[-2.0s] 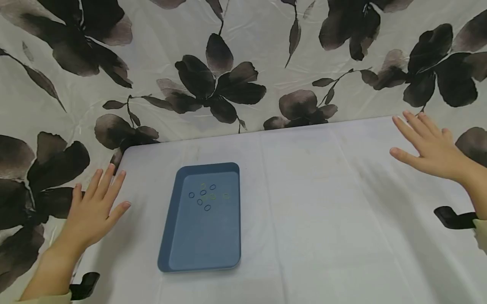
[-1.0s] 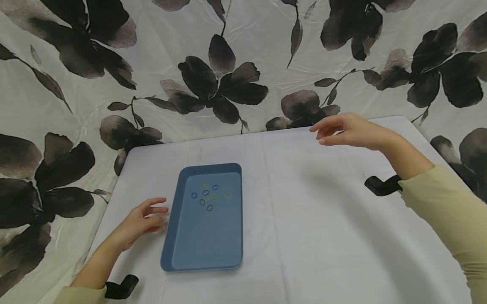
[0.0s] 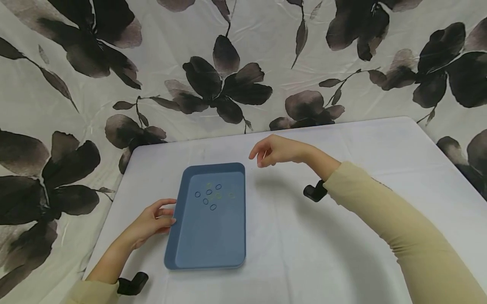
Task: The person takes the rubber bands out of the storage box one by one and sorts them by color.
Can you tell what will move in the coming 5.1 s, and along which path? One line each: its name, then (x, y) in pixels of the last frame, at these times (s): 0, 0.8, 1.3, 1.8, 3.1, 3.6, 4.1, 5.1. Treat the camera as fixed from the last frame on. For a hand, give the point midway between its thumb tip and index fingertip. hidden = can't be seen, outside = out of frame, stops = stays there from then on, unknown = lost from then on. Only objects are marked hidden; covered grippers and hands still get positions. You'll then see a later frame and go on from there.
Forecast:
yellow rubber band: (232, 196) (232, 196) hidden hidden (221, 192) (231, 184) (243, 181) (261, 180)
right hand: (248, 163) (220, 183) (222, 193) (223, 195) (216, 189) (225, 182) (236, 179) (254, 177)

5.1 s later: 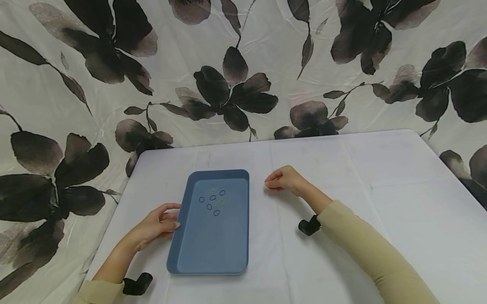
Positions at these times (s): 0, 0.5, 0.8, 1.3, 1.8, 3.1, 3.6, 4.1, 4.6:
right hand: (258, 183) (262, 185) (260, 185) (258, 185) (259, 183) (230, 178) (217, 183) (212, 187) (214, 190)

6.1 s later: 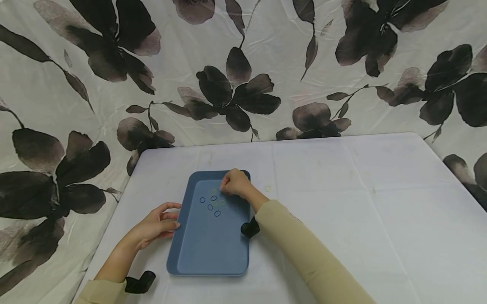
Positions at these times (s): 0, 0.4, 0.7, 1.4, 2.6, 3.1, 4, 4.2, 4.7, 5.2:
blue rubber band: (221, 192) (220, 189) (223, 189) (236, 185) (261, 194) (265, 201) stops
right hand: (215, 189) (214, 187) (218, 186) (230, 183) (255, 191) (259, 200) (261, 203) (261, 202) (260, 194) (251, 185)

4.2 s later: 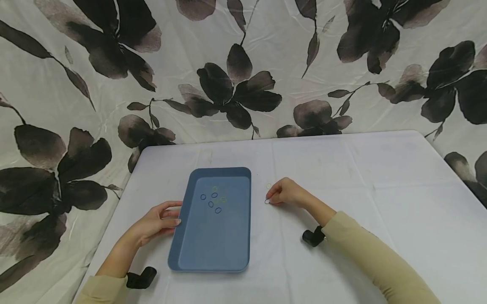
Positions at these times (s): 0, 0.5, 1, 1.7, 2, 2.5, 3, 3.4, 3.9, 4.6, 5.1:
right hand: (262, 200) (261, 192) (252, 182) (238, 178) (230, 179) (220, 181) (216, 187) (216, 193) (217, 198) stops

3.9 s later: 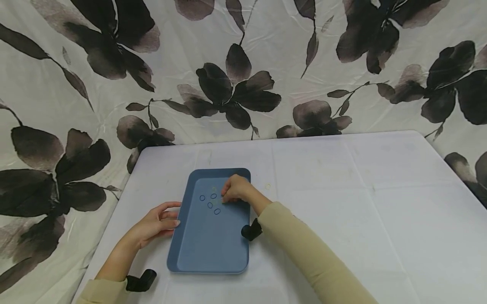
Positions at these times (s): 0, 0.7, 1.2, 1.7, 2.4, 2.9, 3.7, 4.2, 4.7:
yellow rubber band: (223, 202) (223, 203) (224, 201) (224, 200) (231, 194) (236, 188) (251, 181) (262, 180) (270, 181)
right hand: (217, 198) (218, 200) (217, 201) (218, 196) (225, 191) (230, 187) (244, 180) (254, 178) (263, 178)

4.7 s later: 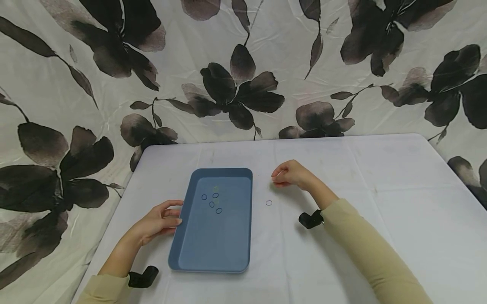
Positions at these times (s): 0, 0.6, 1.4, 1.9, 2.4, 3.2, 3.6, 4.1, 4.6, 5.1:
yellow rubber band: (272, 182) (279, 186) stops
right hand: (266, 179) (271, 183) (272, 187) (273, 182) (262, 175) (234, 176) (222, 182) (213, 193) (211, 203) (212, 208)

